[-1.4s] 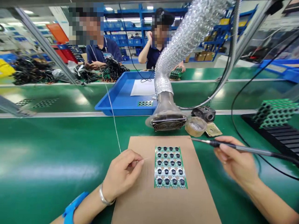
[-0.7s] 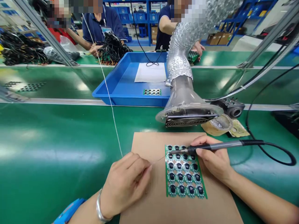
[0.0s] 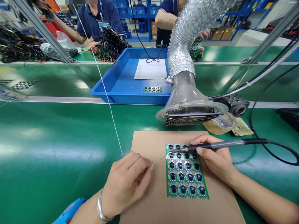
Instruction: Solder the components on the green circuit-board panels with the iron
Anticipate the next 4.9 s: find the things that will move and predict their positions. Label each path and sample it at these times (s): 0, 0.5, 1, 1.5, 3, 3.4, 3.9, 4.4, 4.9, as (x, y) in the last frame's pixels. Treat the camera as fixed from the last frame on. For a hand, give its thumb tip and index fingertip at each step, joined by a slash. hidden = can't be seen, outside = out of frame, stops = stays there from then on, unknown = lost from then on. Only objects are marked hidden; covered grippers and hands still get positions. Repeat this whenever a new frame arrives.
soldering iron: (215, 146) (216, 146) (216, 145) (215, 146) (217, 146) (218, 146) (218, 146) (221, 145) (219, 145)
left hand: (148, 167)/(148, 172) (151, 165)/(151, 170) (154, 164)/(154, 168) (153, 164)/(152, 168) (156, 163)/(155, 168) (156, 165)/(155, 169) (155, 164)/(155, 168) (156, 165)/(157, 168) (158, 162)/(157, 165)
right hand: (197, 148)/(194, 145) (199, 148)/(196, 145) (199, 148)/(196, 145) (197, 147)/(194, 145) (199, 148)/(195, 146) (200, 148)/(197, 145) (199, 147)/(197, 144) (203, 147)/(200, 143) (200, 147)/(197, 145)

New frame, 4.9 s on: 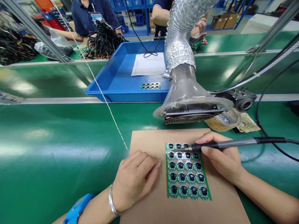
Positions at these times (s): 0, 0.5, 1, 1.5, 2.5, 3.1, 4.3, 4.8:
soldering iron: (222, 144) (228, 144) (231, 143) (229, 144) (231, 144) (229, 145) (233, 144) (266, 143)
thin silver solder wire: (106, 103) (103, 102) (117, 102) (114, 103) (115, 102) (116, 102) (118, 102) (112, 94)
left hand: (156, 163)/(156, 166) (155, 167)/(156, 171) (168, 169)/(166, 177) (166, 166)/(162, 173) (169, 163)/(165, 170) (168, 162)/(163, 171) (171, 161)/(167, 167) (161, 164)/(160, 167)
right hand: (202, 146)/(199, 144) (210, 145)/(207, 142) (211, 145)/(208, 142) (208, 146)/(205, 143) (209, 145)/(206, 142) (208, 146)/(204, 144) (211, 146)/(208, 143) (236, 143)/(235, 137)

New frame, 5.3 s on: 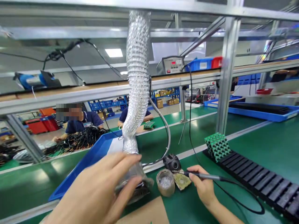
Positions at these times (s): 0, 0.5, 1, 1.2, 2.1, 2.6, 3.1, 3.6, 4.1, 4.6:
soldering iron: (202, 176) (213, 178) (211, 176) stops
thin silver solder wire: (81, 186) (82, 178) (83, 167) stops
left hand: (149, 159)/(151, 144) (182, 72)/(175, 70) (181, 72)/(175, 71) stops
right hand: (191, 174)/(189, 173) (198, 170)/(194, 171) stops

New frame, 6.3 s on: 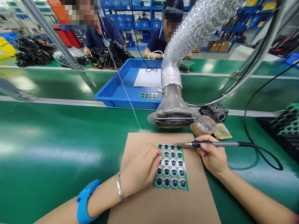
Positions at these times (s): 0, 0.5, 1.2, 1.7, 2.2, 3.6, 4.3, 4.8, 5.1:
soldering iron: (215, 144) (212, 146) (211, 146) (212, 145) (214, 146) (215, 145) (221, 147) stops
thin silver solder wire: (128, 98) (132, 103) (135, 105) (135, 105) (137, 105) (135, 104) (139, 106) (140, 106) (142, 105)
left hand: (158, 158)/(160, 160) (158, 158)/(164, 155) (158, 158)/(163, 154) (159, 159)/(164, 154) (160, 159)/(166, 155) (159, 160)/(165, 155) (164, 161)/(172, 158) (165, 160)/(172, 157) (167, 160)/(174, 157)
right hand: (202, 144)/(199, 141) (195, 147)/(193, 145) (195, 148)/(193, 145) (195, 147)/(194, 145) (198, 148)/(196, 145) (202, 146)/(199, 143) (202, 149)/(200, 145) stops

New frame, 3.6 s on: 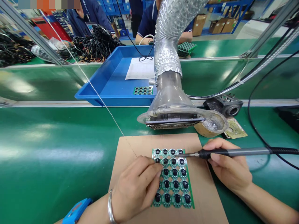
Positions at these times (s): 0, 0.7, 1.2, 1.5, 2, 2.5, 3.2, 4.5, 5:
soldering iron: (231, 152) (238, 154) (236, 154) (239, 153) (240, 154) (239, 153) (233, 170) (209, 164) (208, 165)
thin silver solder wire: (105, 106) (103, 110) (105, 109) (106, 108) (107, 109) (111, 108) (87, 119) (94, 109) (96, 109)
left hand: (157, 172)/(164, 167) (163, 173)/(172, 169) (164, 171)/(173, 167) (167, 172)/(175, 168) (168, 171)/(176, 167) (168, 170)/(178, 166) (141, 179)/(141, 182) (142, 182)/(147, 178) (143, 181)/(148, 176)
right hand: (211, 153)/(208, 149) (212, 154)/(209, 150) (211, 154)/(208, 150) (214, 155)/(211, 150) (216, 154)/(213, 150) (215, 155)/(213, 150) (207, 166)/(203, 161) (188, 164)/(185, 162) (187, 164)/(184, 162)

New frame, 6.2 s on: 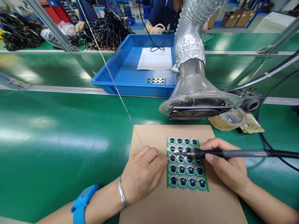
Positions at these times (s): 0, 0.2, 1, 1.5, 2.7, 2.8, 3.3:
soldering iron: (230, 153) (229, 154) (224, 188) (240, 152) stops
thin silver solder wire: (119, 95) (120, 95) (98, 102) (109, 98) (111, 103) stops
left hand: (163, 163)/(167, 161) (164, 162)/(167, 159) (156, 184)/(165, 181) (156, 181)/(160, 184) (158, 176)/(161, 176) stops
right hand: (206, 153)/(204, 150) (206, 153)/(204, 150) (201, 174)/(194, 175) (215, 151)/(213, 148) stops

